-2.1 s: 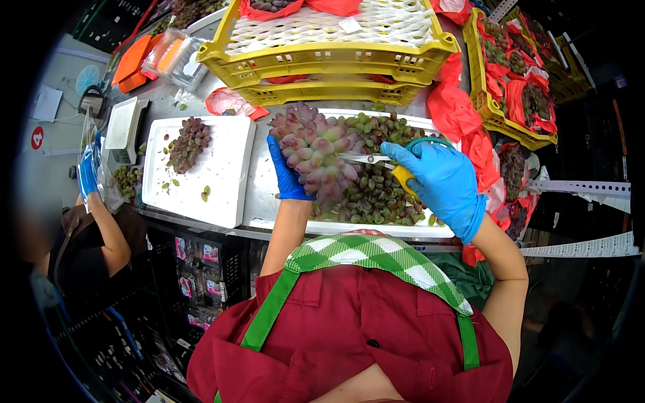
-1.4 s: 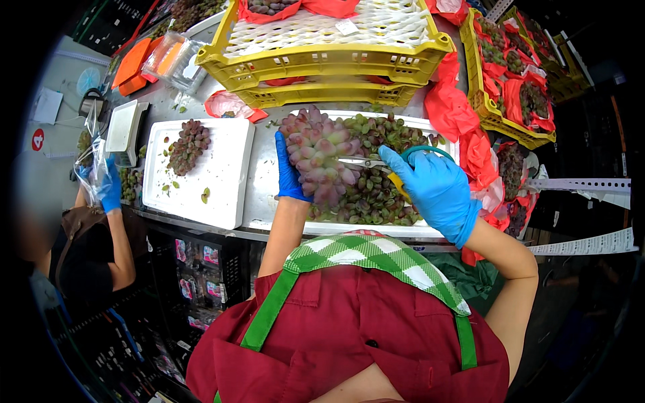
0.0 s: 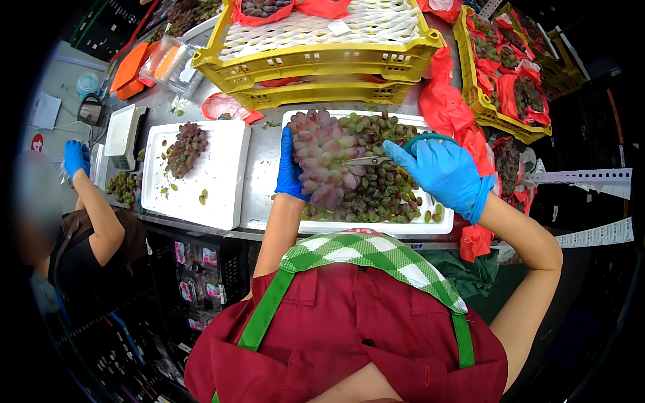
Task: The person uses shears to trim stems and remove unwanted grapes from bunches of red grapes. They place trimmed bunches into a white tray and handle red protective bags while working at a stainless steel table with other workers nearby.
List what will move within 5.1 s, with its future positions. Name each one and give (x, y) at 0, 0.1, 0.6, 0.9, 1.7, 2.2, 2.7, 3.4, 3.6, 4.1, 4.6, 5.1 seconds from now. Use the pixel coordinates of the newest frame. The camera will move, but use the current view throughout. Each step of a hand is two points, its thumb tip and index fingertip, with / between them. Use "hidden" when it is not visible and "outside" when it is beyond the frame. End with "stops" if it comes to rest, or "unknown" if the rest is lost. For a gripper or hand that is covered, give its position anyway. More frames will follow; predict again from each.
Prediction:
large bunch of red grapes: (326, 158) (327, 158) (330, 161) (333, 163) (334, 163) (332, 158) (327, 152) (307, 158) (309, 159) (314, 159) (314, 156) (328, 169)
yellow and green handled shears: (387, 160) (387, 158) (381, 157) (384, 157) (381, 163) (391, 160) (397, 150) (386, 167) (383, 167) (374, 167) (389, 158) (336, 153)
left hand: (286, 124)/(325, 111) (295, 124)/(328, 116) (286, 127)/(324, 112) (286, 129)/(322, 117) (294, 127)/(325, 121) (284, 127)/(302, 130) (276, 134)/(304, 129) (276, 133)/(301, 118) (277, 133)/(305, 117) (279, 131)/(314, 114) (280, 122)/(316, 106) (308, 142)/(317, 136)
right hand: (419, 156)/(385, 138) (418, 155)/(382, 137) (410, 157)/(379, 139) (411, 154)/(382, 138) (405, 152)/(384, 141) (417, 153)/(388, 140) (381, 162)/(386, 124) (412, 175)/(385, 147) (411, 163)/(392, 149) (394, 160)/(381, 148) (411, 153)/(399, 140) (351, 164)/(342, 139)

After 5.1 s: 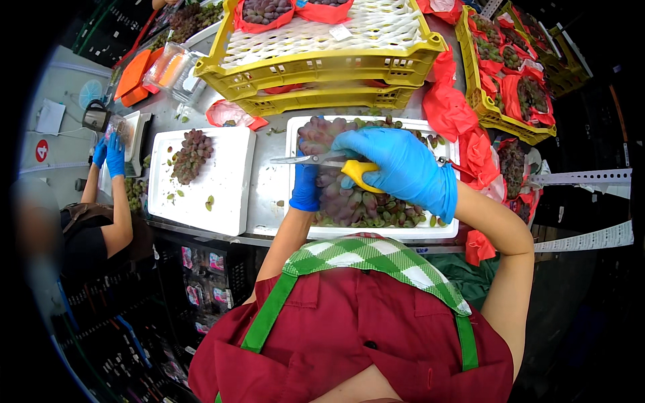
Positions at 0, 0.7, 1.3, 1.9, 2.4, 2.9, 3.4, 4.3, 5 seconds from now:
large bunch of red grapes: (333, 175) (340, 169) (345, 172) (347, 171) (331, 172) (312, 169) (320, 169) (328, 170) (326, 164)
yellow and green handled shears: (340, 161) (396, 153) (374, 154) (374, 157) (413, 141) (404, 180) (400, 172) (383, 174) (397, 177)
left hand: (312, 149)/(321, 143) (304, 149)/(324, 140) (315, 144)/(325, 137) (315, 145)/(332, 145) (297, 146)/(318, 137) (313, 147)/(329, 132) (287, 141)/(317, 122) (296, 140)/(323, 126) (292, 140)/(320, 128)
right hand: (354, 171)/(345, 147) (416, 153)/(393, 129) (398, 152)/(393, 141) (393, 159)/(398, 156) (433, 148)/(420, 125) (408, 186)/(412, 174) (415, 178)/(399, 151) (407, 167)/(384, 153) (413, 191)/(406, 164)

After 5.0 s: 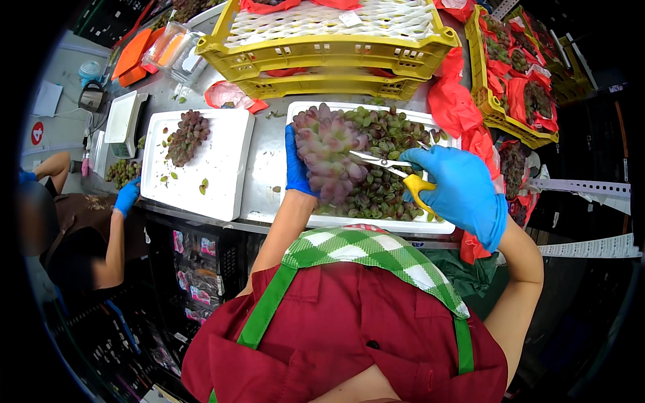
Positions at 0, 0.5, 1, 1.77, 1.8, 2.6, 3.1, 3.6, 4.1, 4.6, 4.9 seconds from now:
large bunch of red grapes: (328, 151) (330, 153) (325, 154) (317, 145) (319, 146) (328, 116) (309, 131) (307, 133) (305, 134) (293, 136) (298, 138)
yellow and green handled shears: (402, 169) (397, 171) (405, 169) (379, 145) (377, 142) (388, 130) (370, 149) (340, 160) (361, 169) (365, 160) (358, 162)
left hand: (294, 124)/(323, 114) (283, 127)/(296, 141) (292, 128)/(304, 129) (299, 120)/(310, 114) (296, 122)/(314, 114) (259, 124)/(300, 89) (269, 125)/(293, 116) (273, 129)/(298, 114) (263, 125)/(280, 118) (249, 132)/(269, 130) (257, 127)/(278, 121)
right hand: (417, 184)/(412, 157) (404, 187)/(404, 163) (414, 183)/(409, 157) (363, 158)/(371, 127) (360, 156)/(368, 124) (379, 130)/(364, 119) (359, 154)/(362, 123) (345, 163)/(337, 137) (365, 166)/(351, 137) (393, 156)/(368, 132) (385, 162)/(370, 144)

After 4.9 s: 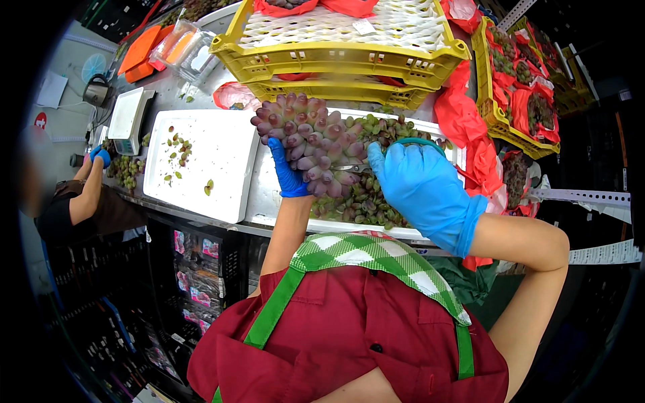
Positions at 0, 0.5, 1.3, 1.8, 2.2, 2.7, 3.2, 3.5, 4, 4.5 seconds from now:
large bunch of red grapes: (310, 143) (308, 143) (310, 144) (309, 144) (311, 143) (305, 145) (329, 163) stops
yellow and green handled shears: (371, 168) (377, 169) (380, 173) (377, 173) (371, 169) (388, 167) (351, 154) (402, 139) (386, 149) (380, 148)
left hand: (270, 130)/(291, 126) (260, 134)/(281, 130) (261, 133)/(278, 130) (261, 139)/(282, 130) (265, 138)/(291, 121) (262, 140)/(285, 133) (280, 146)/(311, 140) (287, 143)/(301, 131) (278, 144)/(302, 126) (282, 146)/(310, 126)
right hand: (397, 169)/(384, 151) (403, 169)/(392, 153) (400, 178)/(387, 152) (397, 173)/(387, 153) (397, 172)/(395, 167) (402, 176)/(399, 154) (366, 161)/(354, 137) (407, 143)/(397, 112) (417, 146)/(397, 121) (409, 144)/(402, 130)

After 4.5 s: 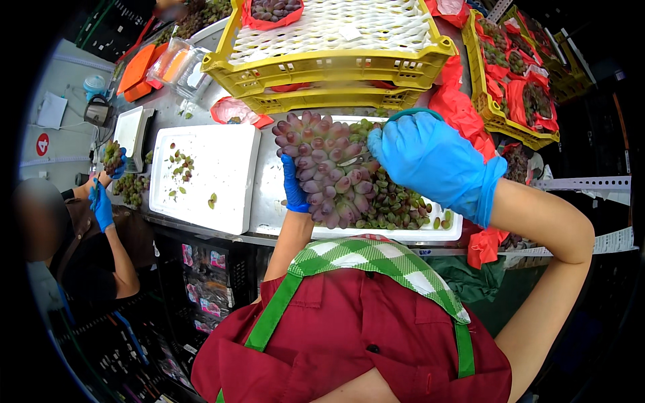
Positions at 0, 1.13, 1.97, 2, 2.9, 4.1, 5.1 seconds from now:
large bunch of red grapes: (326, 168) (343, 176) (321, 169) (320, 169) (316, 168) (359, 170) (332, 149)
yellow and green handled shears: (370, 154) (350, 176) (390, 176) (390, 177) (406, 155) (397, 145) (391, 129)
left hand: (278, 157)/(304, 137) (308, 147)/(333, 124) (282, 152)/(304, 136) (283, 153)/(303, 138) (273, 151)/(295, 131) (333, 140)/(349, 137) (329, 137)/(342, 120)
right hand: (398, 148)/(391, 135) (368, 173)/(343, 161) (412, 190)/(402, 158) (409, 193)/(402, 161) (403, 175)/(398, 136) (382, 152)/(386, 133) (372, 138)/(376, 117)

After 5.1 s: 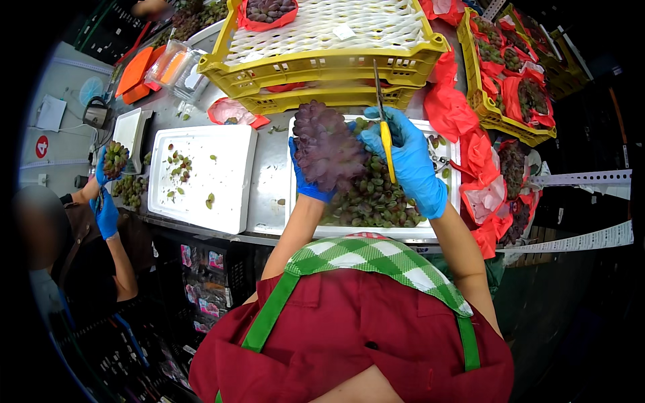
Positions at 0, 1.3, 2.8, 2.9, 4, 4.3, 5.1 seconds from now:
large bunch of red grapes: (326, 147) (340, 142) (312, 157) (312, 159) (240, 180) (181, 182) (188, 186)
yellow and green handled shears: (384, 126) (398, 133) (371, 148) (379, 140) (302, 165) (363, 163) (364, 173)
left hand: (322, 136)/(336, 119) (314, 124)/(344, 109) (259, 149)/(286, 127) (259, 151)/(284, 131) (209, 187)/(219, 162) (169, 202)/(169, 178) (199, 181)/(197, 185)
right hand: (365, 135)/(369, 114) (378, 137)/(387, 118) (363, 153)/(357, 144) (356, 152)/(358, 131) (295, 176)/(290, 166) (353, 172)/(354, 160) (355, 171)/(362, 150)

